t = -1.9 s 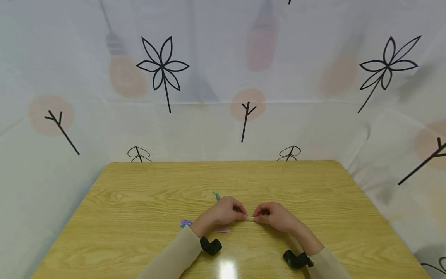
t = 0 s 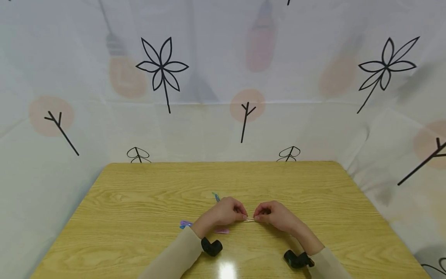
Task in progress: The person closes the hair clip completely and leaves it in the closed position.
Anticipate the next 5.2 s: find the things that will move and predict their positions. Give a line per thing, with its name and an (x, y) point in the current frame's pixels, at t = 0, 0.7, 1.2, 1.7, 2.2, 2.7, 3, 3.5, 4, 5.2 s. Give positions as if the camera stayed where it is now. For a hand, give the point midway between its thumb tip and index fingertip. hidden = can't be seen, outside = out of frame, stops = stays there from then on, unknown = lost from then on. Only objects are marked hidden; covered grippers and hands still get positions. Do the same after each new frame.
green hair clip: (217, 196) (217, 196) (217, 196) (217, 196) (217, 196) (217, 196) (219, 196) (219, 193) (223, 188) (230, 197)
left hand: (253, 219) (254, 215) (252, 206) (230, 192) (222, 192) (221, 194) (220, 195) (220, 193) (225, 190) (233, 197)
right hand: (261, 218) (261, 214) (256, 206) (245, 202) (231, 203) (229, 201) (229, 201) (230, 198) (233, 192) (239, 200)

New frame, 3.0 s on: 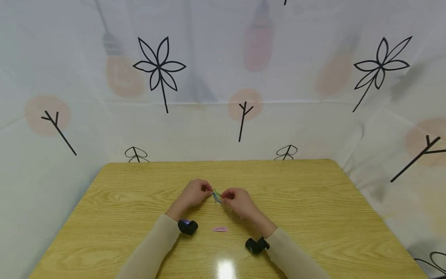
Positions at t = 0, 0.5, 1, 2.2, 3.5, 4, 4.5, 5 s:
green hair clip: (217, 195) (217, 191) (222, 187) (228, 195) (228, 204) (227, 207) (227, 209) (228, 212)
left hand: (218, 194) (218, 192) (223, 189) (231, 196) (230, 205) (229, 208) (229, 210) (229, 213)
right hand: (227, 200) (228, 196) (231, 190) (237, 198) (237, 204) (237, 208) (237, 210) (238, 213)

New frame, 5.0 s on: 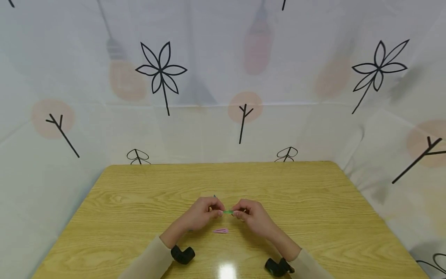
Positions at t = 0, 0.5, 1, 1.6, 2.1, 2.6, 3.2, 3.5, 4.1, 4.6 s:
green hair clip: (228, 212) (228, 215) (227, 216) (227, 218) (226, 220) stops
left hand: (230, 214) (230, 216) (230, 217) (230, 222) (230, 221) (229, 222) (228, 221) (228, 220) (223, 206) (219, 193)
right hand: (239, 214) (239, 217) (237, 218) (235, 218) (233, 220) (233, 221) (233, 221) (233, 220) (233, 208) (228, 202)

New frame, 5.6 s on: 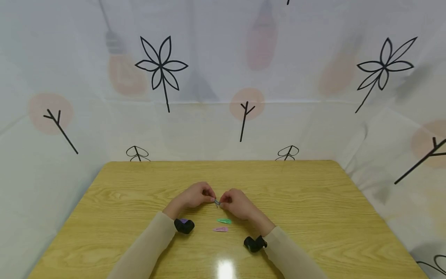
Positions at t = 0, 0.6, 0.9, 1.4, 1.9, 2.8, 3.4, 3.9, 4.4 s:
blue hair clip: (217, 203) (218, 200) (218, 198) (220, 195) (219, 195) (221, 193) (222, 196) (222, 198) (222, 200)
right hand: (226, 205) (228, 202) (228, 199) (228, 196) (229, 196) (231, 195) (232, 199) (233, 201) (234, 203)

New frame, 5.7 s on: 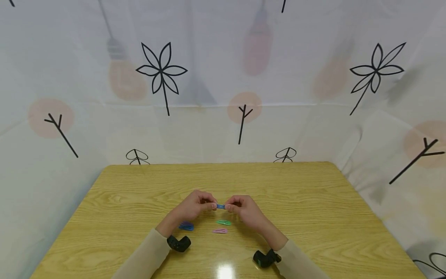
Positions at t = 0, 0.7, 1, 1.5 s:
blue hair clip: (221, 206) (217, 209) (215, 211) (213, 214)
left hand: (222, 207) (219, 209) (218, 211) (216, 215)
right hand: (231, 208) (227, 210) (225, 212) (223, 215)

